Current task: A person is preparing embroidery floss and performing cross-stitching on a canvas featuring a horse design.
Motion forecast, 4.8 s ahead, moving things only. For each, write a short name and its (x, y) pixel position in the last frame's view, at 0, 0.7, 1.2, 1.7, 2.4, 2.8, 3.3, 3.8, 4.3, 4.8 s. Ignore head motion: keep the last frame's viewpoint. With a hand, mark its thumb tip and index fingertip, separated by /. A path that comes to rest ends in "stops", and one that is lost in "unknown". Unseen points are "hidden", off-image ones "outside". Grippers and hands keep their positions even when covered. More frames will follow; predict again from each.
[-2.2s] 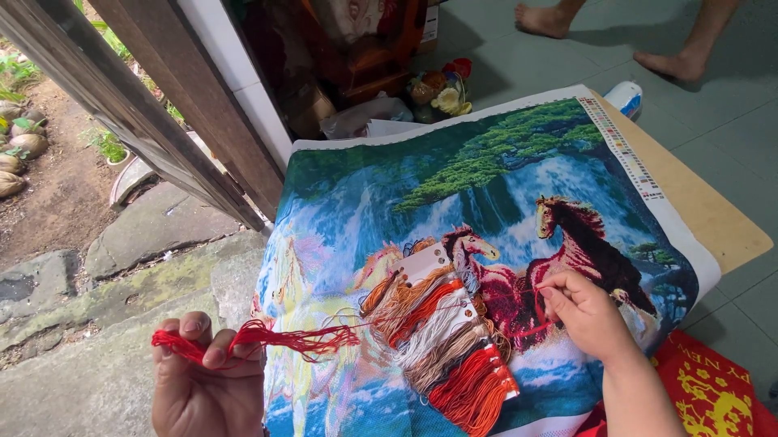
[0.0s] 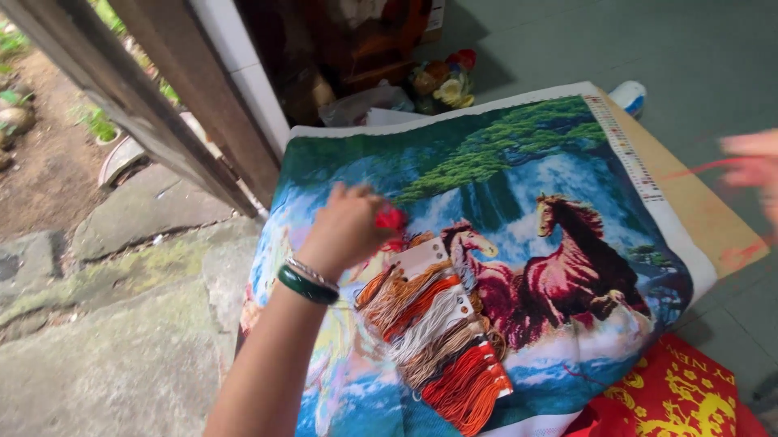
red floss strand: (717, 170) (497, 155) (352, 184) (378, 179) (335, 172) (506, 210) (435, 258) (492, 249) (472, 287) (505, 265)
left hand: (402, 216)/(395, 199) (458, 233)/(473, 246) (246, 149)/(287, 143) (241, 46)/(299, 24) (113, 135)/(120, 136) (222, 227)/(230, 217) (407, 267)/(408, 269) (378, 273)/(385, 274) (477, 333)/(472, 311) (445, 306)/(456, 290)
right hand: (709, 168)/(690, 145) (554, 65)/(552, 73) (538, 232)/(536, 238) (451, 259)/(420, 159) (537, 201)/(532, 217) (609, 206)/(602, 220) (500, 291)/(472, 247) (611, 247)/(582, 264) (525, 180)/(488, 207) (602, 144)/(591, 170)

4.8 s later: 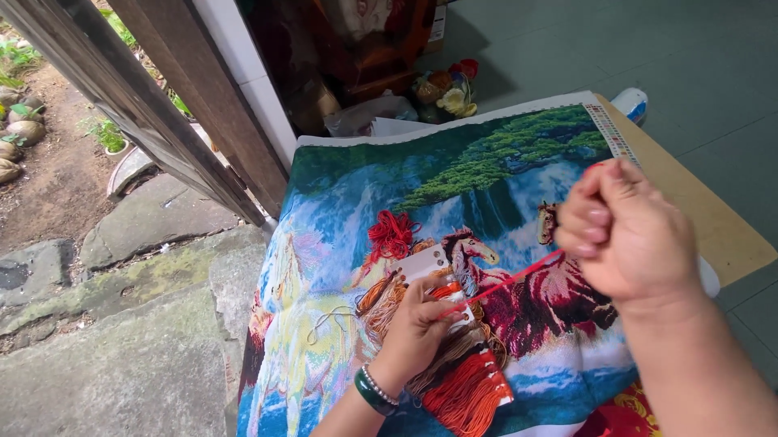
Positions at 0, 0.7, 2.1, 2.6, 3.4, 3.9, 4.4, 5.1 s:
white organizer card with colored floss: (442, 334) (438, 334) (393, 365) stops
red floss strand: (513, 278) (568, 302) (500, 326) (499, 324) (500, 326) (501, 329) (369, 368) (361, 365)
left hand: (452, 318)/(463, 302) (436, 315)/(449, 304) (363, 364)/(367, 353) (358, 355)/(360, 356) (371, 367)/(375, 356) (369, 366)/(370, 367) (356, 384)/(354, 380) (325, 394)/(325, 389)
right hand: (612, 160)/(601, 186) (488, 303)/(475, 312) (373, 354)/(369, 357) (372, 356)/(368, 346) (397, 365)/(390, 358) (391, 366)/(383, 361) (388, 353)/(390, 350) (397, 337)/(403, 338)

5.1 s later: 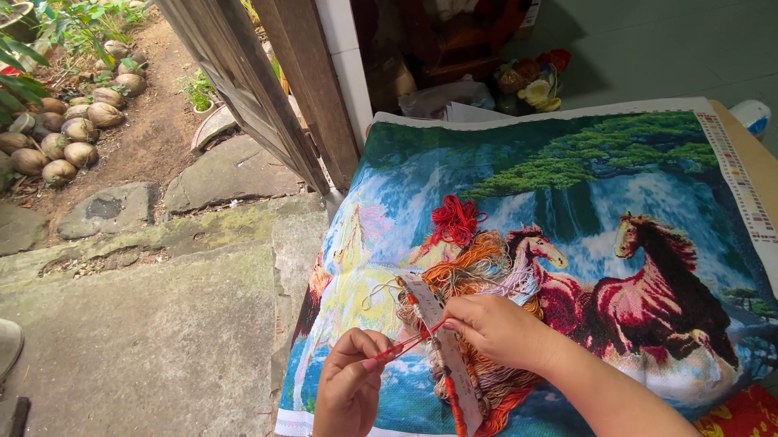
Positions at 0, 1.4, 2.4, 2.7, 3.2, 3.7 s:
white organizer card with colored floss: (445, 352) (473, 345) (458, 318) (420, 325) (459, 289) (454, 372)
red floss strand: (411, 342) (482, 319) (400, 323) (361, 330) hidden hidden
left hand: (374, 363)/(374, 358) (497, 296)/(509, 281) (367, 385)/(356, 340) (405, 336)/(406, 309) (419, 279)/(438, 237) (425, 371)/(417, 358)
right hand: (450, 324)/(455, 325) (463, 341)/(474, 332) (483, 325)/(472, 328) (443, 430)/(417, 404) (527, 323)/(493, 287) (556, 324)/(477, 302)

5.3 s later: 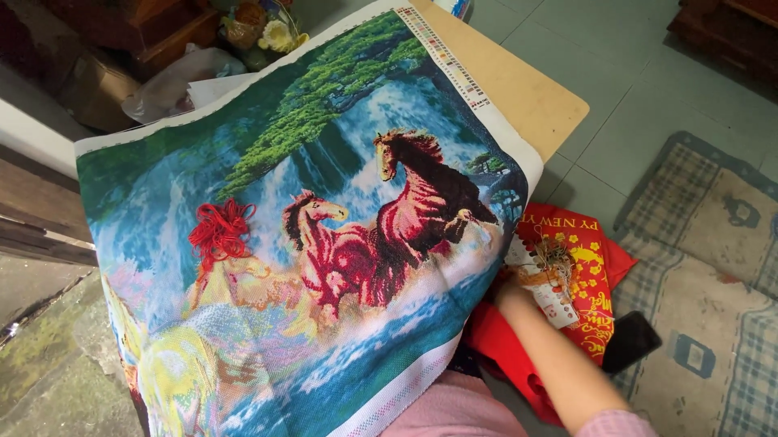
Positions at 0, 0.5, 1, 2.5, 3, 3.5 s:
red floss bundle: (222, 232) (222, 232) (222, 232) (259, 279) (253, 305) (257, 314)
white organizer card with colored floss: (547, 277) (569, 226) (573, 272) (504, 303) stops
red bag with gold print: (565, 285) (585, 283) (560, 281) (481, 297) stops
right hand: (507, 276)/(507, 276) (580, 251)/(582, 252) (546, 281)/(545, 265) (310, 256)/(302, 252) (282, 298)/(284, 276) (293, 300)/(284, 296)

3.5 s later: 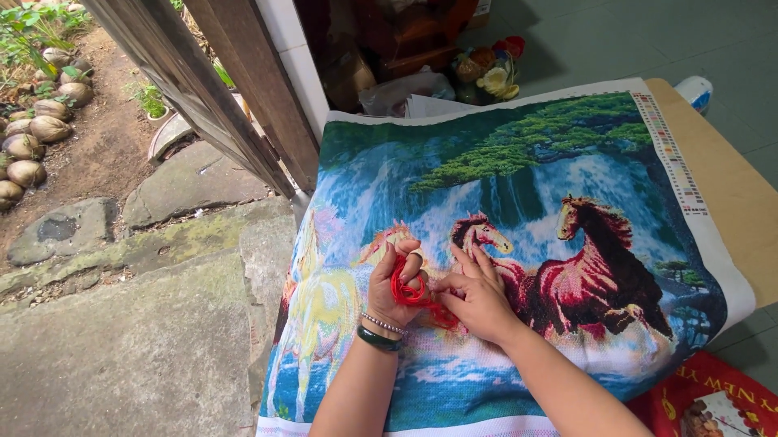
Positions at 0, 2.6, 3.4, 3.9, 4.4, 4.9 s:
red floss bundle: (413, 293) (402, 255) (419, 249) (415, 264) (430, 274) (432, 280)
red floss strand: hidden (603, 351) (743, 211) (482, 274) (455, 254) (450, 254)
left hand: (386, 244)/(412, 242) (381, 244)/(377, 228) (443, 263)/(441, 256) (399, 260)/(408, 236) (409, 260)/(417, 247) (437, 271)/(439, 268)
right hand: (440, 297)/(433, 289) outside (614, 326)/(595, 328) (448, 214)/(433, 231) (435, 287)/(413, 244) (440, 282)/(421, 266)

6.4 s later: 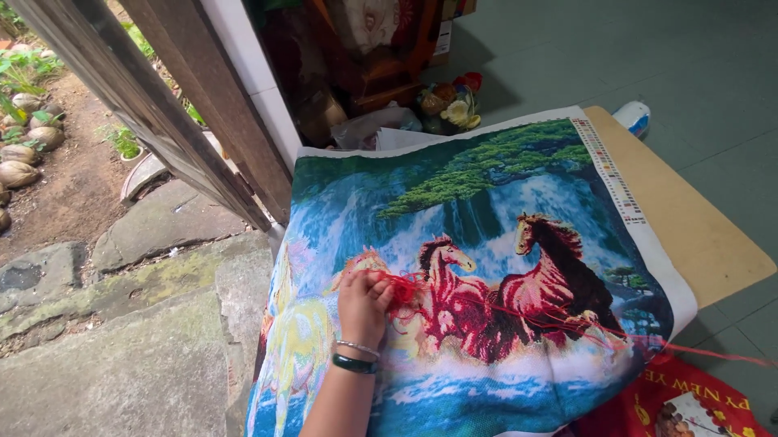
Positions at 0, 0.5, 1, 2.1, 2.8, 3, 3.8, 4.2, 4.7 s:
red floss bundle: (391, 289) (403, 296) (427, 308) (212, 218) (489, 310) (506, 297) (543, 304) (610, 386) hidden
left hand: (362, 272)/(365, 268) (395, 277)/(400, 264) (406, 312)/(413, 304) (198, 203)/(196, 173) (482, 305)/(509, 289) (496, 300)/(528, 275) (521, 333)/(525, 341) (513, 371)/(520, 326) (407, 379)/(386, 313)

